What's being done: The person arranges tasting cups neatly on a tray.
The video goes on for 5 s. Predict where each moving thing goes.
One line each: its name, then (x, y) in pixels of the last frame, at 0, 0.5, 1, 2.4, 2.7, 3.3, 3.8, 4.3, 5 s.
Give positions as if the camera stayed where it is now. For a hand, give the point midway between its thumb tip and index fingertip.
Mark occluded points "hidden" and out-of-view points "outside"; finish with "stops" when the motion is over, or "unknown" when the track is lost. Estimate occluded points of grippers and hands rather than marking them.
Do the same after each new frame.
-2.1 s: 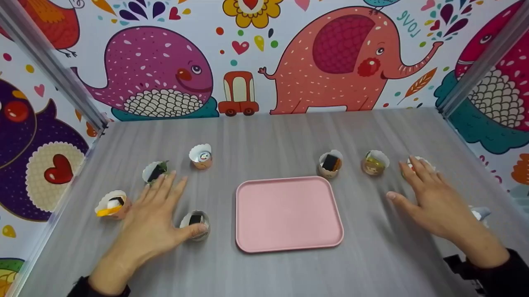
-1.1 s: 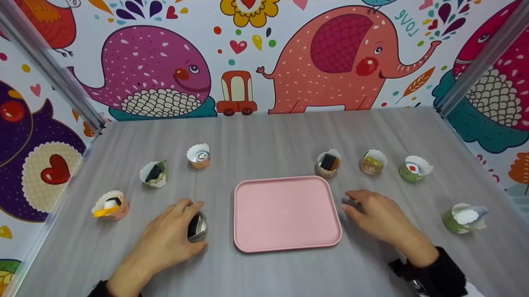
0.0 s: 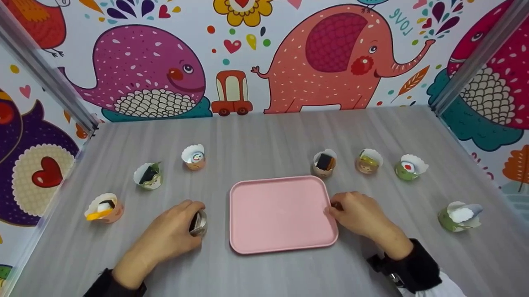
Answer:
grey paper cup with black-wrapped sushi: (196, 224) (210, 207) (227, 194) (244, 189) stops
left hand: (201, 226) (216, 210) (234, 197) (248, 193) (248, 193) (223, 194) (199, 168) (194, 156) (196, 158)

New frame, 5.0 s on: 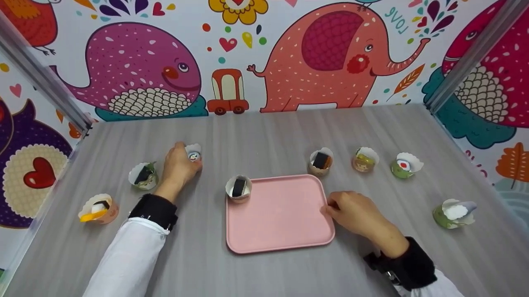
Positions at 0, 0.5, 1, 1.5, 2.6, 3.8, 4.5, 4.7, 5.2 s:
orange paper cup with round sushi roll: (193, 154) (193, 149) (210, 149) (240, 156) (268, 185) stops
left hand: (192, 157) (193, 153) (214, 153) (247, 159) (273, 188) (255, 172) (184, 170) (169, 168) (150, 170)

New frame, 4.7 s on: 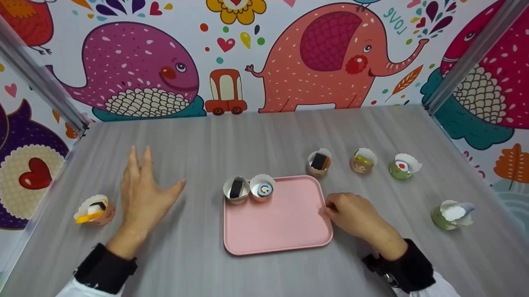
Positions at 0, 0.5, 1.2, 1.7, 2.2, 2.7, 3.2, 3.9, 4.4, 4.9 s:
green paper cup with seaweed hand roll: (141, 176) (141, 176) (146, 173) (157, 168) (179, 163) (205, 156) (231, 156) (271, 163) (292, 172) (292, 181)
left hand: (166, 169) (147, 170) (145, 177) (157, 171) (179, 166) (208, 159) (236, 157) (277, 167) (296, 177) (295, 186)

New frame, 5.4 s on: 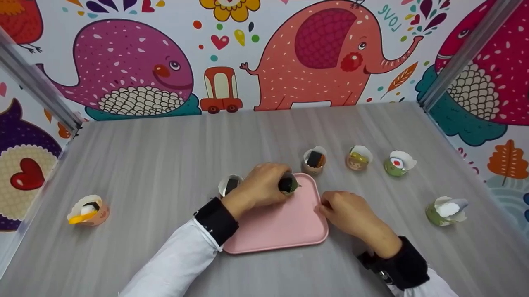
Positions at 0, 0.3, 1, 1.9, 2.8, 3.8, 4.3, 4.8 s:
peach paper cup with yellow egg sushi: (89, 210) (89, 210) (89, 210) (89, 210) (89, 210) (90, 209) (93, 207) (97, 202)
left hand: (289, 190) (288, 185) (276, 177) (201, 181) (106, 195) (92, 208) (93, 206) (98, 202)

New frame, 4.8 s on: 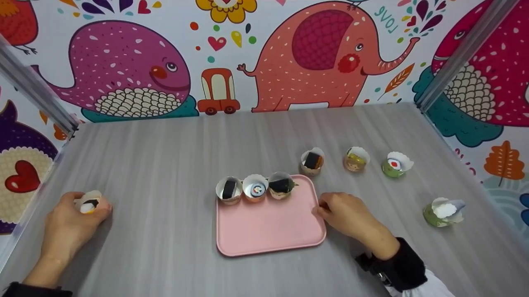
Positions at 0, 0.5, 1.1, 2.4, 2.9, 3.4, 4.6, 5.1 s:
peach paper cup with yellow egg sushi: (93, 205) (106, 193) (138, 181) (220, 159) (247, 154) (283, 156) (313, 179) (313, 181)
left hand: (95, 205) (111, 193) (143, 179) (226, 157) (255, 153) (289, 156) (316, 184) (312, 185)

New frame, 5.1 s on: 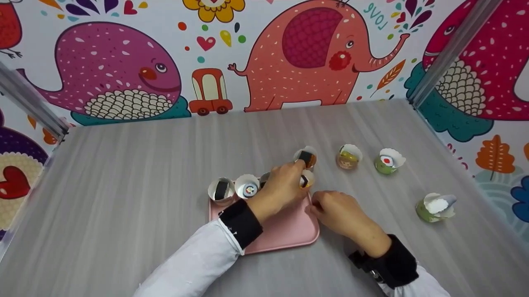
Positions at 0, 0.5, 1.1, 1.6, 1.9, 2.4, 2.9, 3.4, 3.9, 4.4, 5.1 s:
peach paper cup with yellow egg sushi: (305, 180) (303, 183) (302, 184) (300, 185) stops
left hand: (305, 184) (304, 185) (302, 185) (304, 189) (303, 187) (276, 158) (215, 163) (201, 202) (207, 223) stops
right hand: (313, 214) (314, 214) (313, 214) (312, 214) (311, 213) (311, 214) (311, 214) (312, 214) (311, 214) (313, 214) (351, 196)

